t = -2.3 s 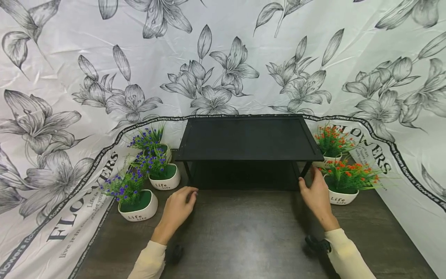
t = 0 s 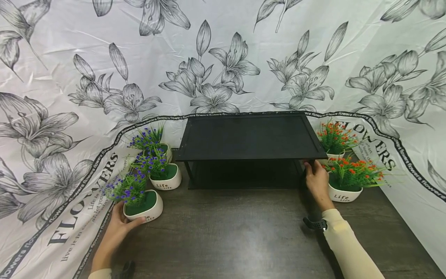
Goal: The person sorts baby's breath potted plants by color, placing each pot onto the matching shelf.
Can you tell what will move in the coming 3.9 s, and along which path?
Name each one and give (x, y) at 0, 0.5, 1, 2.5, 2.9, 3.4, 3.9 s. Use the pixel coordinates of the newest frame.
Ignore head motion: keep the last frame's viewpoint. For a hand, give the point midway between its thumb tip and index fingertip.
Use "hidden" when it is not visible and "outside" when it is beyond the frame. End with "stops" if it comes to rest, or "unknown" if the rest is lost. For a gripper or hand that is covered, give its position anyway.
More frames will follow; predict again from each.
purple flowers in white pot: (139, 200) (141, 200) (142, 195) (169, 148) (181, 137) (201, 122) (225, 114)
left hand: (131, 209) (137, 207) (139, 204) (164, 156) (173, 143) (194, 127) (219, 120)

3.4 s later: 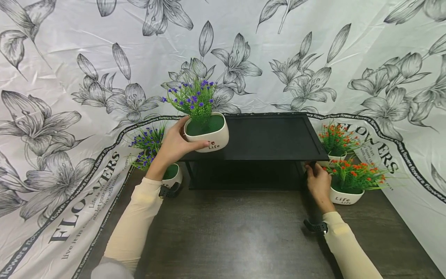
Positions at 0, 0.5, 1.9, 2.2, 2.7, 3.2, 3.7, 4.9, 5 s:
purple flowers in white pot: (203, 122) (227, 115) (281, 110) (288, 112) stops
left hand: (196, 127) (221, 120) (276, 115) (282, 117) (285, 116) (283, 119) (282, 119) (253, 113) (247, 113)

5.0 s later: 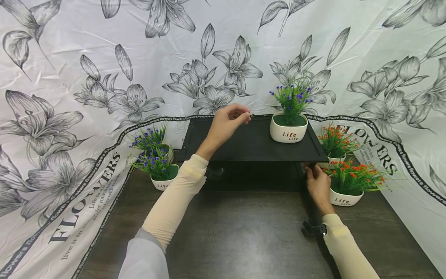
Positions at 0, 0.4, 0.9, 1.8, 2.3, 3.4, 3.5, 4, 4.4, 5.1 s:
purple flowers in white pot: (162, 172) (162, 172) (162, 172) (162, 172) (162, 172) (167, 171) (167, 171) (170, 171) (167, 169) (162, 150)
left hand: (248, 114) (217, 119) (167, 130) (132, 168) (138, 176) (161, 177) (161, 176) (163, 177) (160, 176) (151, 160)

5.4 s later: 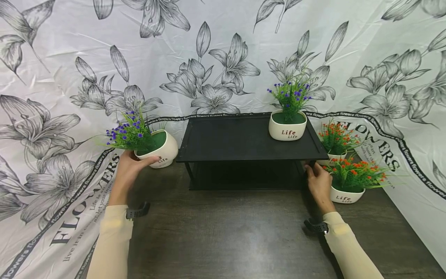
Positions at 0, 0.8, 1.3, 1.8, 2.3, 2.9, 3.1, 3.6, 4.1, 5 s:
purple flowers in white pot: (150, 143) (173, 117) (183, 112) (197, 107) (215, 105) (238, 108) (243, 110) (248, 115) stops
left hand: (150, 149) (171, 127) (181, 124) (195, 116) (214, 113) (236, 115) (240, 116) (245, 118) (245, 120) (237, 120)

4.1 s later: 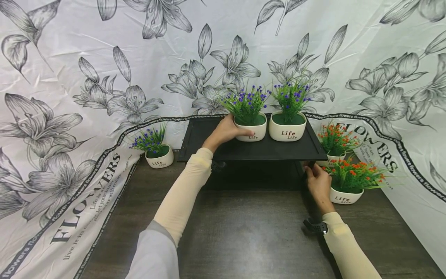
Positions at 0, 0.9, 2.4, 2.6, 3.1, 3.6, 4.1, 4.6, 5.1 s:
left hand: (245, 120) (237, 120) (170, 134) (162, 138) (142, 147) (135, 153) (140, 157) (144, 157) (151, 154)

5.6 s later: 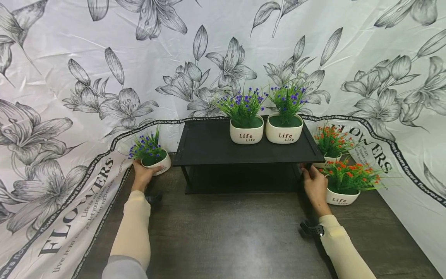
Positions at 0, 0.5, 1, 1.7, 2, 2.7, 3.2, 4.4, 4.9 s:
purple flowers in white pot: (153, 156) (153, 158) (153, 158) (151, 151) (150, 150) (150, 144) (152, 138) (152, 123) (160, 121)
left hand: (147, 161) (148, 163) (150, 162) (147, 155) (146, 154) (148, 150) (150, 144) (151, 131) (160, 129)

